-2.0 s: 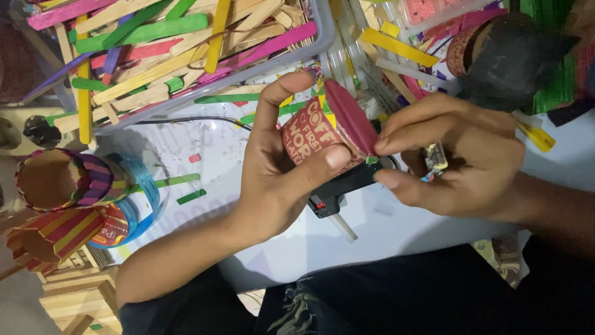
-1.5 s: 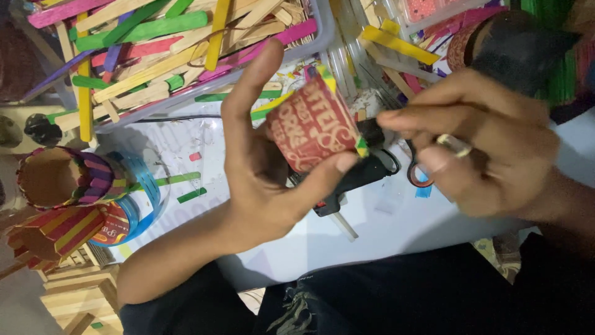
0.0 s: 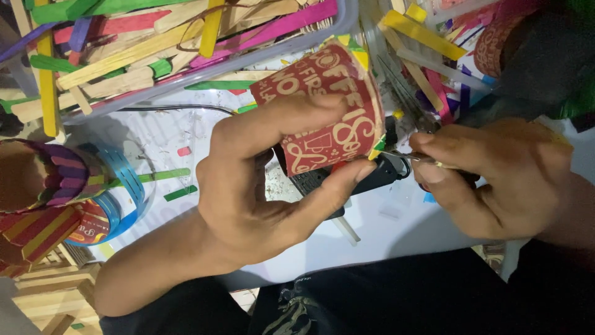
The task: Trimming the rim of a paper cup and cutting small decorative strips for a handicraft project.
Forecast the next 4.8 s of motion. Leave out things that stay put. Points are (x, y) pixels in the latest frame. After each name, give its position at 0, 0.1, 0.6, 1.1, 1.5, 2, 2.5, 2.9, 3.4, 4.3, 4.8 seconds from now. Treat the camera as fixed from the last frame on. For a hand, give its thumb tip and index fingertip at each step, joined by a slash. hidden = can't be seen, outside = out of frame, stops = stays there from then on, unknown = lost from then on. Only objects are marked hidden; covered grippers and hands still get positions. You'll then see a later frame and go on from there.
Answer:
red printed paper cup: (321, 110) (318, 109) (316, 107) (312, 109) (312, 112) (317, 110) (331, 117) (334, 119) (331, 121) (323, 120) (346, 120)
pale yellow utility knife: (442, 166) (442, 166) (443, 166) (427, 169) (423, 164) (426, 164) (433, 160) (430, 161) (432, 157) (450, 152) (469, 164)
left hand: (364, 170)/(311, 104) (364, 167)/(311, 107) (362, 166)/(311, 111) (359, 167)/(303, 117) (358, 173)/(306, 126) (356, 171)/(307, 133) (358, 182)/(320, 145) (364, 182)/(322, 147) (362, 183)/(319, 147) (351, 180)/(311, 145) (386, 177)/(367, 141)
right hand: (424, 170)/(426, 137) (423, 172)/(426, 135) (422, 174)/(426, 135) (417, 183)/(420, 140) (416, 174)/(416, 138) (416, 172)/(422, 137) (419, 176)/(433, 135) (413, 176)/(428, 139) (417, 171)/(433, 136) (440, 185)/(455, 128) (424, 184)/(411, 125)

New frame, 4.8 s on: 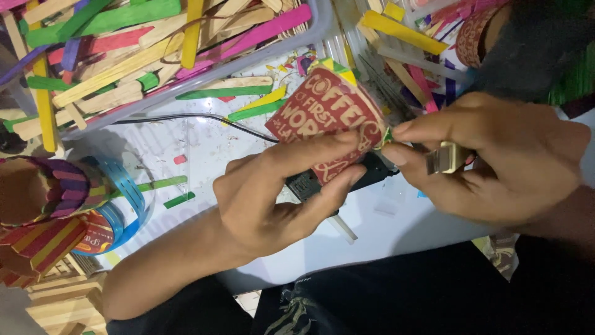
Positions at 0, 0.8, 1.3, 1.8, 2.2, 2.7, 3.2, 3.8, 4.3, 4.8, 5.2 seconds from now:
red printed paper cup: (327, 121) (338, 127) (282, 112) (272, 118) (273, 122) (287, 131) (332, 178) (353, 133) (355, 130) (361, 124) (353, 126)
pale yellow utility knife: (450, 157) (429, 139) (527, 87) (489, 80) (472, 66) (447, 56) (403, 46) stops
left hand: (364, 174)/(339, 140) (380, 210)/(361, 149) (324, 168)/(270, 130) (306, 185)/(262, 156) (306, 183)/(268, 165) (311, 197)/(271, 156) (318, 233)/(335, 197) (365, 190)/(358, 167) (374, 184)/(362, 181) (340, 197)/(333, 170) (342, 185)/(354, 152)
right hand: (412, 180)/(396, 122) (393, 163)/(409, 131) (497, 71)/(506, 74) (465, 58)/(443, 56) (441, 79)/(426, 43) (419, 67)/outside (374, 194)/(373, 167) (389, 183)/(394, 154) (386, 182)/(382, 168) (408, 163)/(425, 132) (389, 158)/(405, 133)

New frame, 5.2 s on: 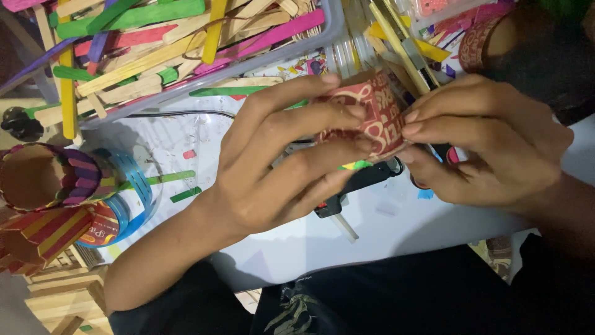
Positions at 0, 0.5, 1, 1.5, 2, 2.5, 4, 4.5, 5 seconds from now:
red printed paper cup: (361, 119) (367, 150) (361, 172) (365, 168) (370, 186) (362, 178) (384, 99) (370, 105) (369, 109)
left hand: (352, 168)/(363, 140) (378, 211)/(374, 127) (365, 218)/(394, 135) (386, 152)/(397, 134) (389, 183)/(398, 153) (369, 208)/(383, 147) (355, 136)/(371, 116) (360, 153)/(353, 141) (371, 153)/(356, 139)
right hand: (393, 153)/(408, 129) (413, 152)/(424, 126) (408, 137)/(417, 116) (406, 138)/(414, 124) (408, 145)/(420, 131) (422, 133)/(452, 104) (405, 136)/(435, 115) (388, 152)/(399, 138) (382, 153)/(396, 138)

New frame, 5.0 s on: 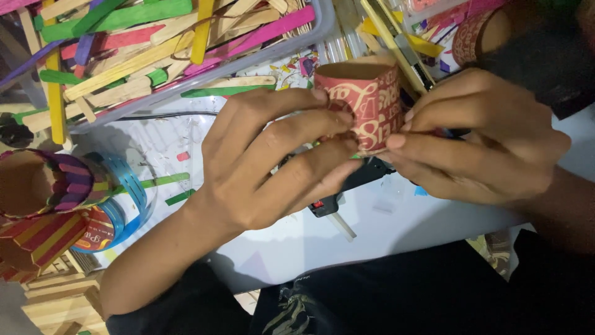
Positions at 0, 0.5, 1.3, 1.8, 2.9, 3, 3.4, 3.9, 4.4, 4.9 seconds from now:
red printed paper cup: (361, 107) (359, 108) (355, 110) (355, 101) (348, 117) (347, 113) (351, 110) (281, 60) (214, 60) (226, 42)
left hand: (363, 152)/(348, 137) (351, 158)/(340, 139) (363, 171)/(344, 119) (344, 158)/(327, 106) (352, 167)/(346, 130) (350, 164)/(344, 127) (346, 157)/(345, 153) (292, 137)/(271, 122) (192, 107)/(204, 101) (209, 82)/(192, 71)
right hand: (376, 150)/(390, 136) (379, 147)/(398, 130) (384, 157)/(384, 141) (396, 150)/(384, 134) (383, 167)/(377, 142) (384, 158)/(383, 136) (381, 167)/(391, 139) (388, 140)/(407, 116) (327, 101)/(321, 90) (313, 102)/(312, 83)

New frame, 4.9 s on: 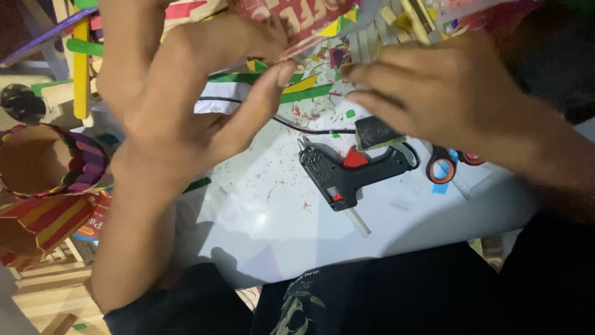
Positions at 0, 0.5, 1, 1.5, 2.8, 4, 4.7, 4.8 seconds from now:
red printed paper cup: (293, 17) (313, 30) (336, 69) (337, 79) (277, 87) stops
black and red scissors: (440, 151) (440, 151) (440, 151) (440, 151) (440, 151) (446, 132) (425, 196) (432, 183)
narrow green craft stick: (305, 94) (346, 128) (397, 169) (404, 150) (367, 126) (361, 141) (391, 146) (386, 143)
left hand: (280, 54)/(262, 42) (301, 75)/(287, 59) (345, 108)/(340, 90) (360, 111)/(378, 110) (352, 153)/(363, 115) (347, 158)/(366, 116) (371, 173)/(390, 135) (369, 169)/(386, 133)
right hand: (347, 93)/(348, 74) (332, 100)/(348, 98) (456, 154)/(454, 161) (465, 145)/(440, 134) (468, 100)/(445, 92) (459, 178)/(470, 143) (442, 269)/(422, 196) (448, 264)/(429, 191)

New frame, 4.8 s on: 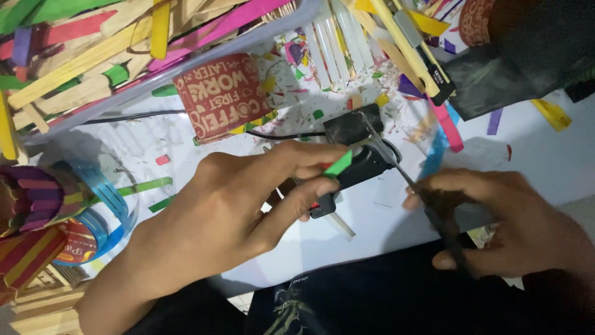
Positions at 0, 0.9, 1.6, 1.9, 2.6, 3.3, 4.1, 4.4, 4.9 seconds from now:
black and red scissors: (412, 184) (471, 177) (471, 177) (471, 177) (471, 177) (471, 177) (471, 177) (450, 126) (454, 128)
narrow green craft stick: (336, 167) hidden (251, 202) (249, 198) hidden hidden (226, 179) (226, 179) (246, 178)
small green stick piece: hidden hidden hidden (373, 107) (359, 152) hidden hidden hidden hidden
left hand: (322, 195)/(338, 152) (237, 201)/(239, 215) (210, 206)/(215, 227) (204, 210)/(218, 215) (230, 170)/(232, 200) (269, 161)/(241, 146) (231, 177)/(214, 205) (217, 213)/(216, 241) (230, 184)/(231, 178)
right hand: (435, 267)/(412, 191) (366, 95)/(375, 77) (351, 66)/(361, 73) (387, 113)/(383, 108) (380, 145)/(359, 133) (355, 141)/(348, 125) (453, 54)/(427, 34) (487, 154)/(466, 119) (494, 166)/(477, 122)

